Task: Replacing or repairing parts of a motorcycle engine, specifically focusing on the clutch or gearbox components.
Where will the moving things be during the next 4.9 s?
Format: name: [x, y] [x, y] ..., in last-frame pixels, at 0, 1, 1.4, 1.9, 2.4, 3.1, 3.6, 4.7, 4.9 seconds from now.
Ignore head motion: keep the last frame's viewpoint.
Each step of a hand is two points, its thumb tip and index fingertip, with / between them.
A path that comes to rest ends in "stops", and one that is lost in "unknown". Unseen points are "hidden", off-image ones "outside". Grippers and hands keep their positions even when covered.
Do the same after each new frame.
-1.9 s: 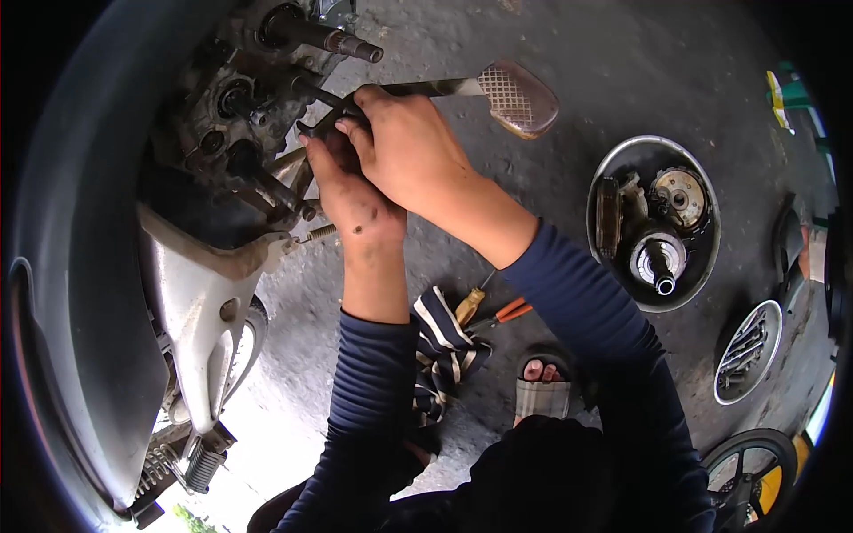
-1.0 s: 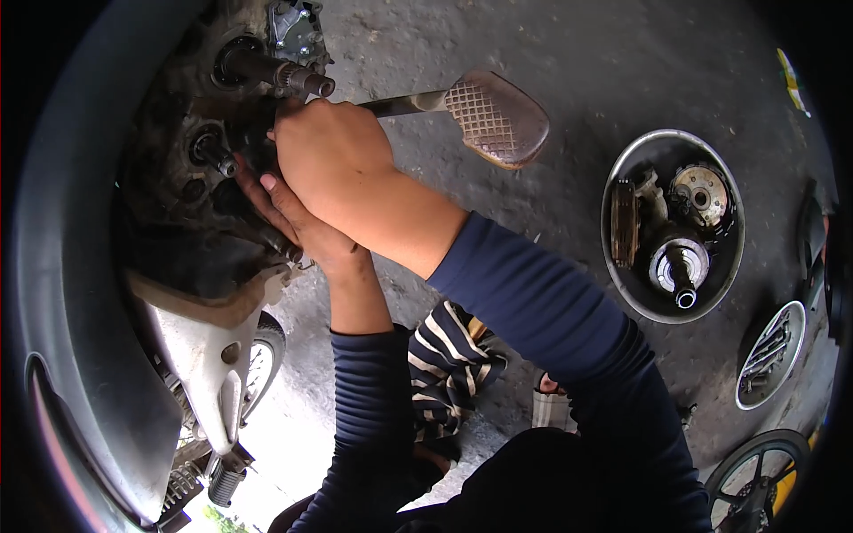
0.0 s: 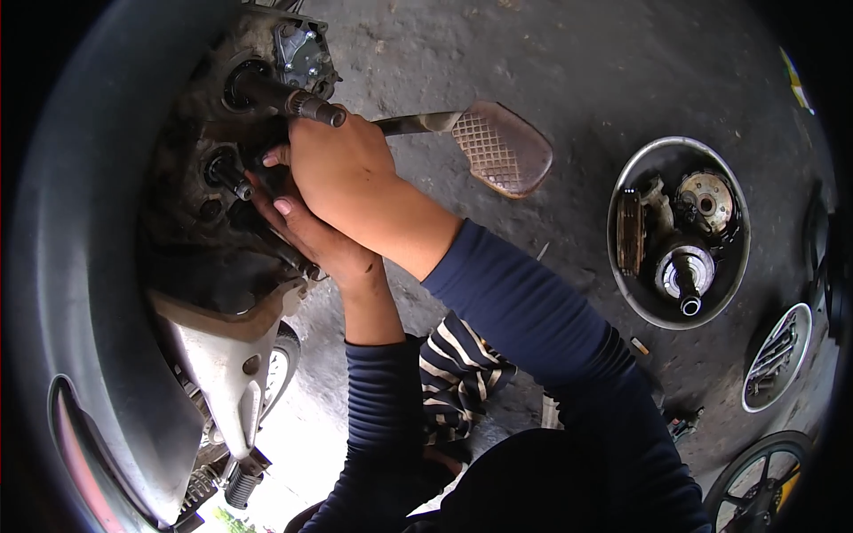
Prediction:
navy and white striped rag: [460, 373] [460, 373] [460, 373] [460, 373] [458, 389] [593, 407] stops
round clutch drum with geared shaft: [685, 273] [685, 273] [685, 273] [685, 273] [685, 273] [685, 273] [668, 265] [687, 380] [689, 378]
left hand: [280, 200]/[266, 165] [350, 299]/[317, 264] [273, 246]/[196, 212] [272, 240]/[198, 206] [443, 382]/[437, 357] [475, 335]/[473, 319] [614, 235]/[604, 208] [658, 395]/[674, 358] [670, 263]/[665, 259]
right hand: [296, 148]/[305, 150] [289, 179]/[277, 151] [264, 188]/[201, 159] [262, 179]/[198, 157] [513, 374]/[515, 348] [685, 351]/[684, 321] [696, 270]/[706, 249] [705, 392]/[712, 377] [711, 387]/[709, 377]

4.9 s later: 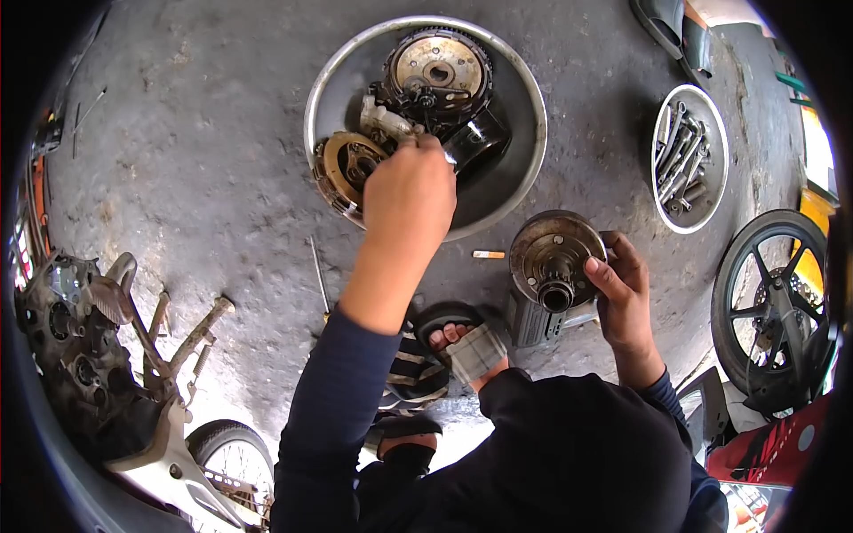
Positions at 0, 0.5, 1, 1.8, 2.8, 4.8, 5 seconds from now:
round clutch drum with geared shaft: [557, 261] [576, 253] [537, 239] [558, 245] [557, 165] [573, 248] [573, 252]
curved black metal guard: [475, 144] [410, 239] [469, 174] [469, 174] [469, 174] [537, 281] [537, 285]
left hand: [440, 164]/[434, 164] [367, 266]/[362, 265] [439, 210]/[442, 196] [435, 147]/[430, 150] [399, 262]/[402, 248] [404, 73]/[390, 64] [389, 61]/[381, 61]
right hand: [589, 259]/[586, 245] [618, 249]/[605, 231] [584, 233]/[564, 213] [602, 245]/[587, 227] [596, 149]/[584, 143] [606, 217]/[575, 205] [610, 233]/[568, 219]

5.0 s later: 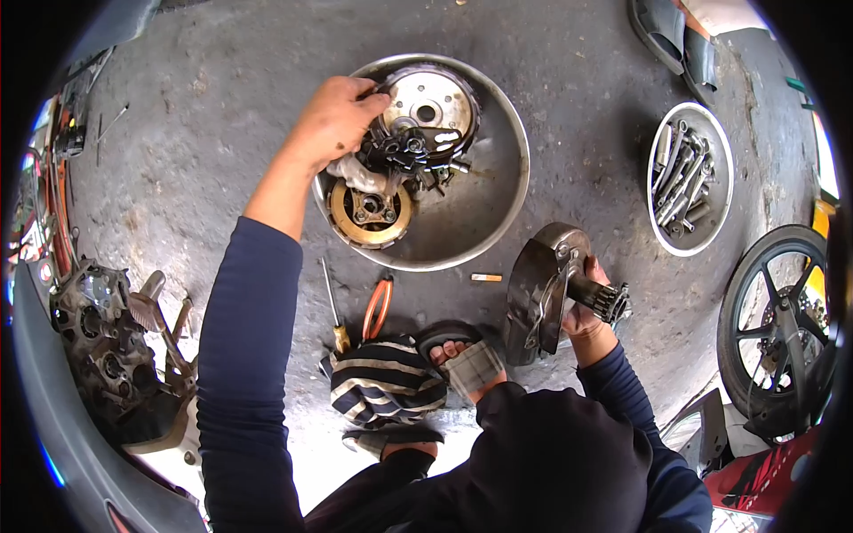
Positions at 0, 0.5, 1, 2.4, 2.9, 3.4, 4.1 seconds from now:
navy and white striped rag: [385, 382] [385, 382] [385, 382] [385, 382] [385, 382] [376, 377] [295, 368]
round clutch drum with geared shaft: [562, 277] [594, 289] [650, 332] [469, 181] [438, 202] stops
curved black metal guard: [532, 306] [568, 304] [615, 348] [453, 201] hidden hidden hidden
toothed clutch basket: [426, 113] [531, 27] [558, 54] [543, 72] stops
small rectangular mesh oil strainer: hidden hidden hidden [308, 336] [294, 354] [283, 367] [311, 367]
left hand: [388, 95]/[383, 93] [484, 10]/[469, 30] [536, 32]/[514, 31] [301, 351]/[301, 347] [289, 370]/[292, 363] [280, 381]/[281, 378] [320, 376]/[314, 377]
right hand: [602, 258]/[562, 244] [612, 268]/[580, 256] [682, 322]/[649, 302] [482, 148]/[493, 117] [483, 145]/[498, 121] [390, 362]/[396, 347] [316, 363]/[312, 339]

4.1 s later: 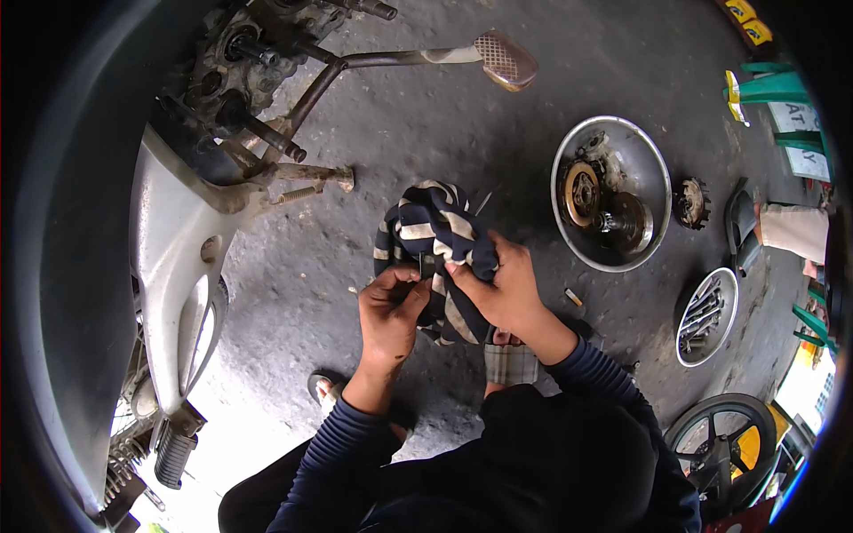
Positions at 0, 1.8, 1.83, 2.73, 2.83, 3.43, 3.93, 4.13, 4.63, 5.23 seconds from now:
navy and white striped rag: [437, 253] [480, 233] [474, 232] [481, 258] [463, 268] [450, 303] [450, 303] [450, 303] [450, 303] [470, 277]
small rectangular mesh oil strainer: [426, 268] [428, 243] [428, 244] [441, 231] [413, 220] [361, 46] [340, 27] [340, 27] hidden hidden
left hand: [426, 283]/[423, 279] [416, 263]/[418, 260] [413, 262]/[415, 259] [422, 238]/[425, 239] [397, 231]/[398, 229] [344, 243]/[355, 237] [346, 253]/[351, 249] [349, 253]/[354, 249] [350, 253]/[356, 251] [359, 239]/[361, 234]
right hand: [456, 264]/[465, 241] [450, 252]/[462, 227] [451, 255]/[462, 233] [482, 269]/[468, 260] [466, 316]/[460, 287] [373, 53]/[374, 70] [349, 25]/[349, 32] [347, 24]/[347, 32] [344, 20]/[336, 26] [432, 280]/[432, 255]

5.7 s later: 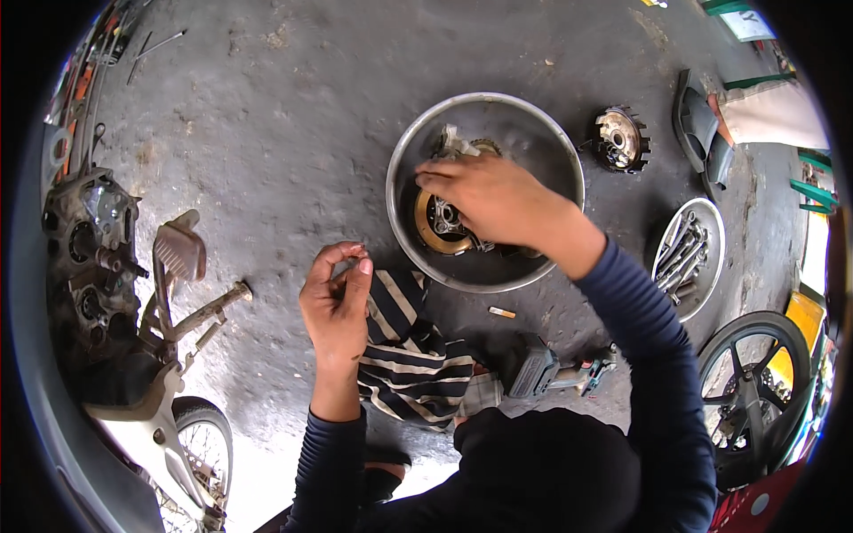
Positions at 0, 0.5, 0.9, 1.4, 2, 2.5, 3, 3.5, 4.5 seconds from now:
navy and white striped rag: [413, 357] [413, 357] [413, 357] [413, 357] [413, 357] [413, 357] [413, 357] [348, 298] [370, 279]
brass-coloured clutch plate stack: [443, 221] [437, 227] [572, 125] [598, 138] [538, 134] [526, 137] [480, 187] stops
small dark bolt: [359, 252] [350, 267] [360, 259] hidden hidden hidden [286, 373] [306, 398] hidden
left hand: [366, 261]/[358, 248] [352, 274]/[350, 264] [364, 270]/[360, 256] [456, 138]/[462, 124] [455, 192]/[453, 191] [465, 191]/[460, 192] [271, 373]/[295, 371] [289, 400]/[306, 394] [382, 325]/[378, 324]
right hand: [463, 201]/[426, 177] [457, 212]/[422, 193] [598, 139]/[625, 101] [616, 147]/[644, 120] [547, 141]/[570, 110] [543, 143]/[560, 110] [441, 347]/[443, 328] [345, 384]/[331, 367] [408, 306]/[411, 302]

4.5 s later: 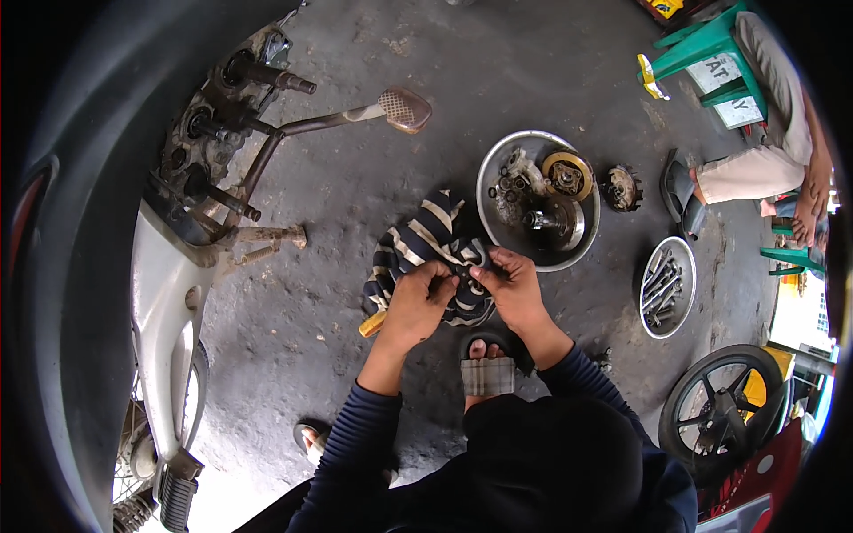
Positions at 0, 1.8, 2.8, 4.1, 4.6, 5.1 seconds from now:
navy and white striped rag: [426, 256] [428, 306] [398, 304] [395, 292] [396, 281] [401, 278]
left hand: [452, 276]/[446, 278] [411, 352]/[424, 333] [431, 343]/[424, 309] [433, 321]/[424, 280] [423, 301]/[424, 277] [436, 305]/[439, 283]
right hand: [474, 268]/[477, 265] [511, 230]/[504, 228] [440, 327]/[438, 320] [466, 301]/[448, 292] [445, 281]/[438, 286] [442, 293]/[435, 285]

